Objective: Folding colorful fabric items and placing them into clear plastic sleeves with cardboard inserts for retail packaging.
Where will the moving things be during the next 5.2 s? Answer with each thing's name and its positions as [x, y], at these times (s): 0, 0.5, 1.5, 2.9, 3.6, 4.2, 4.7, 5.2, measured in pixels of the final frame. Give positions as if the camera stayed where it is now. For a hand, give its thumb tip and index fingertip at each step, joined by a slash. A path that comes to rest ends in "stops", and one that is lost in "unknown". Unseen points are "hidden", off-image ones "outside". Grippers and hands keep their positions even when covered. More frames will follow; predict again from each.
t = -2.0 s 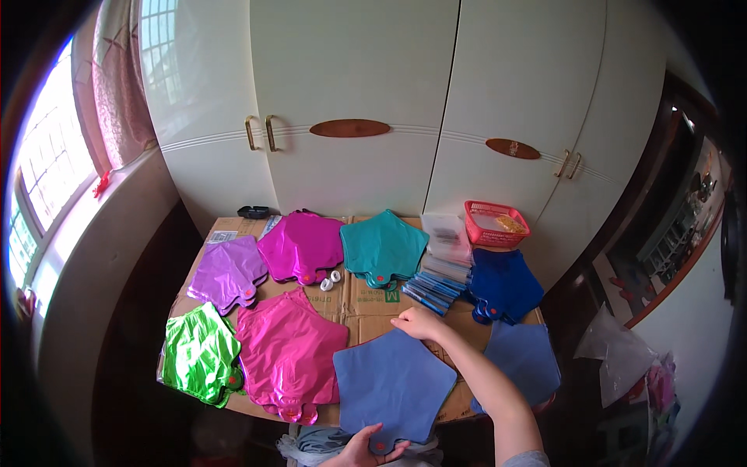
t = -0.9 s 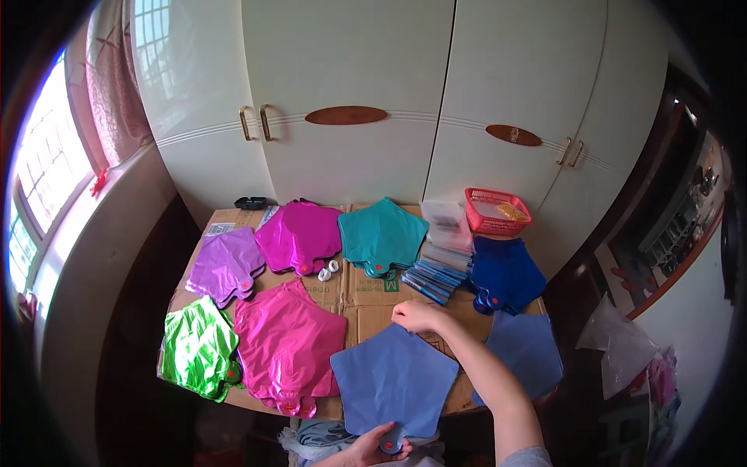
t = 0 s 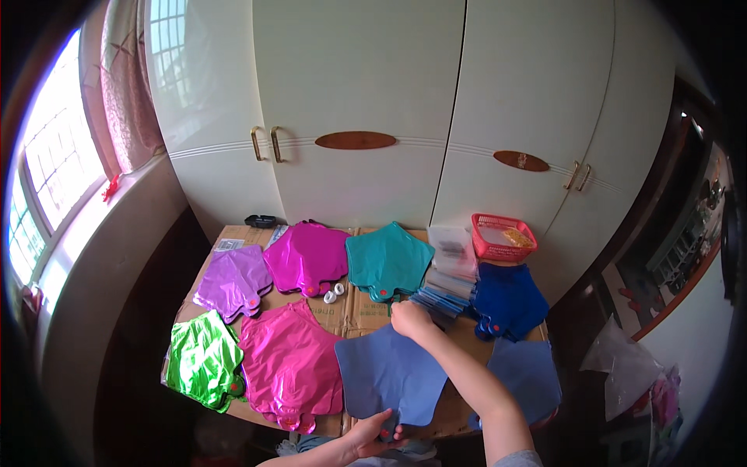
left hand: [389, 411]/[397, 418] [387, 400]/[393, 406] [359, 369]/[348, 354] [363, 360]/[351, 352] [378, 364]/[376, 358] [383, 365]/[383, 355] [367, 381]/[373, 336] [369, 384]/[375, 337]
right hand: [394, 313]/[397, 316] [383, 327]/[387, 319] [380, 344]/[382, 325] [370, 357]/[369, 329] [377, 351]/[373, 331] [387, 340]/[392, 339] stops

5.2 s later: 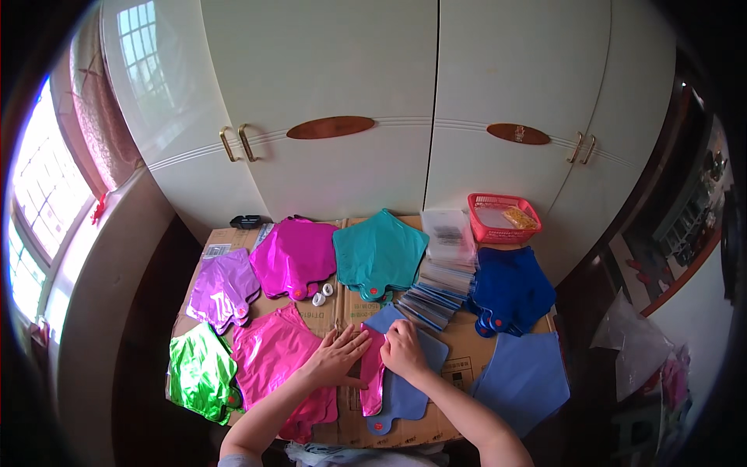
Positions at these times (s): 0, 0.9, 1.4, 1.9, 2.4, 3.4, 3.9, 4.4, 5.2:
right hand: [387, 341]/[389, 339] [372, 387]/[376, 358] [372, 407]/[379, 368] [372, 410]/[367, 372] [372, 411]/[377, 365] [375, 417]/[378, 366] [423, 359]/[442, 337] [422, 360]/[440, 335] [434, 363]/[452, 343]

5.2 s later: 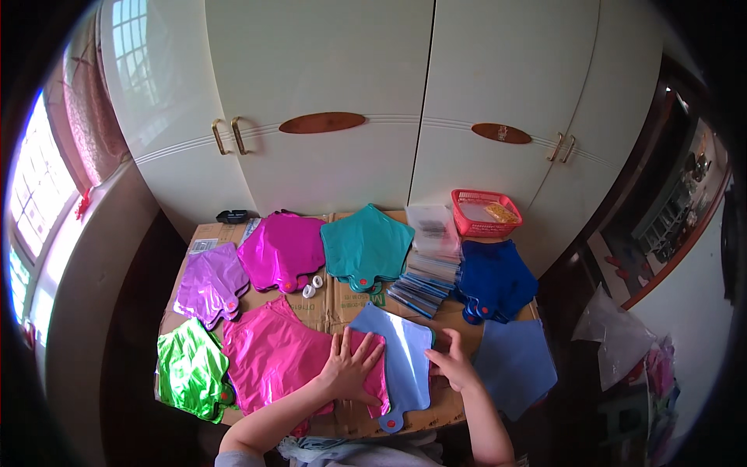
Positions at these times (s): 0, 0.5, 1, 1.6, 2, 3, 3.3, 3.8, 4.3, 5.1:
blue and pink star-shaped foil balloon stack: [392, 363] [392, 363] [392, 362] [393, 363] [392, 363] [378, 359] stops
right hand: [425, 350]/[439, 332] [409, 364]/[436, 330] [410, 355]/[429, 326] [414, 354]/[435, 323] [418, 363]/[428, 353] [385, 383]/[387, 362] [382, 385]/[383, 366] [382, 390]/[383, 369] stops

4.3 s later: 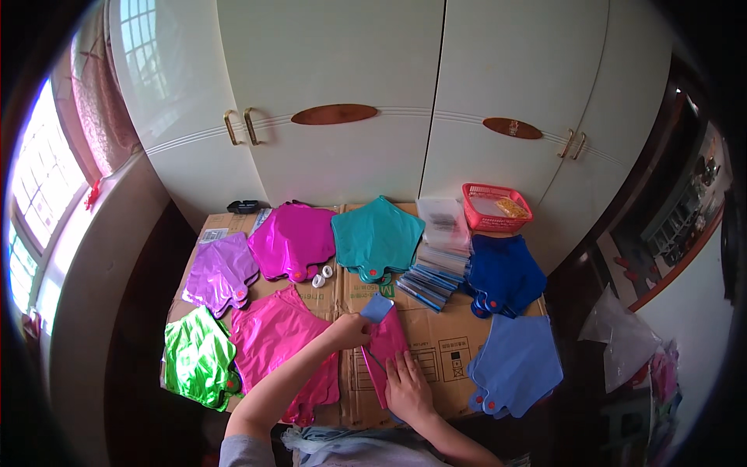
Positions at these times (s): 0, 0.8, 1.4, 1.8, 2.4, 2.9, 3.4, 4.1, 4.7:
left hand: [368, 338]/[364, 335] [368, 338]/[363, 334] [398, 366]/[402, 352] [382, 348]/[383, 334] [365, 339]/[358, 334] [398, 365]/[405, 349] [397, 345]/[397, 322] [398, 329]/[389, 307] [396, 326]/[391, 305]
right hand: [389, 381]/[390, 360] [387, 383]/[387, 360] [386, 385]/[389, 363] [386, 384]/[387, 363] [387, 384]/[386, 362] [387, 385]/[386, 365] [387, 386]/[386, 363] [388, 389]/[385, 367] [409, 340]/[406, 334]

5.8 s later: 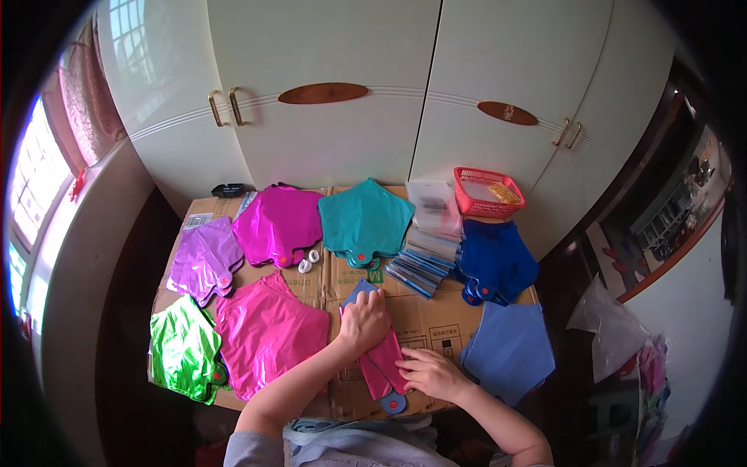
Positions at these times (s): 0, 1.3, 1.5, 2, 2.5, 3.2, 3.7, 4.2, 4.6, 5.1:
left hand: [384, 311]/[381, 291] [356, 331]/[333, 301] [384, 363]/[388, 326] [389, 343]/[395, 315] [387, 302]/[387, 267] [357, 299]/[327, 273] [366, 346]/[351, 334] [364, 354]/[349, 344] stops
right hand: [406, 386]/[404, 374] [383, 374]/[380, 362] [385, 373]/[383, 363] [384, 375]/[381, 364] [385, 374]/[380, 362] [386, 373]/[381, 360] [386, 374]/[374, 353] [385, 375]/[373, 358] [383, 374]/[373, 359] [375, 367]/[378, 353]

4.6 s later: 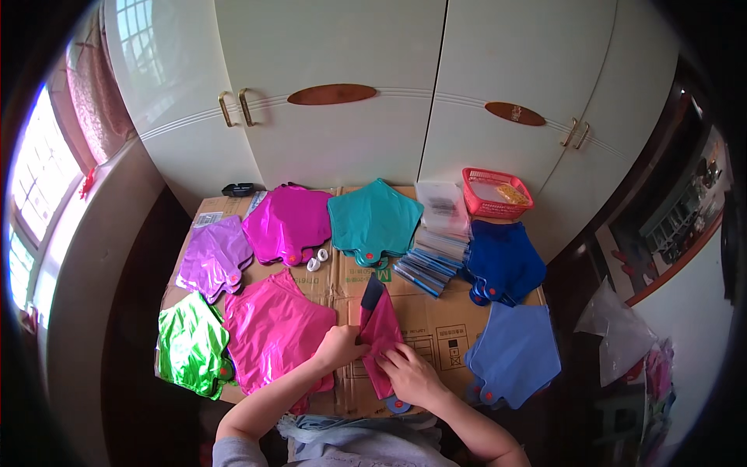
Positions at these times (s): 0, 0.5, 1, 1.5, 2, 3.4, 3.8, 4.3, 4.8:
blue and pink star-shaped foil balloon stack: [383, 339] [384, 340] [384, 344] [384, 351] [382, 353] [398, 370] stops
left hand: [369, 348]/[354, 342] [369, 352]/[355, 343] [369, 352]/[365, 340] [368, 355]/[368, 349] [362, 357]/[363, 344] [365, 368]/[367, 359] [362, 370]/[371, 353] [364, 391]/[376, 372] [378, 397]/[377, 374]
right hand: [389, 373]/[379, 358] [381, 366]/[385, 352] [382, 365]/[395, 345] [384, 365]/[395, 345] [384, 367]/[394, 350] [406, 345]/[397, 340] [406, 346]/[397, 341] [405, 347]/[398, 341] [410, 361]/[394, 350]

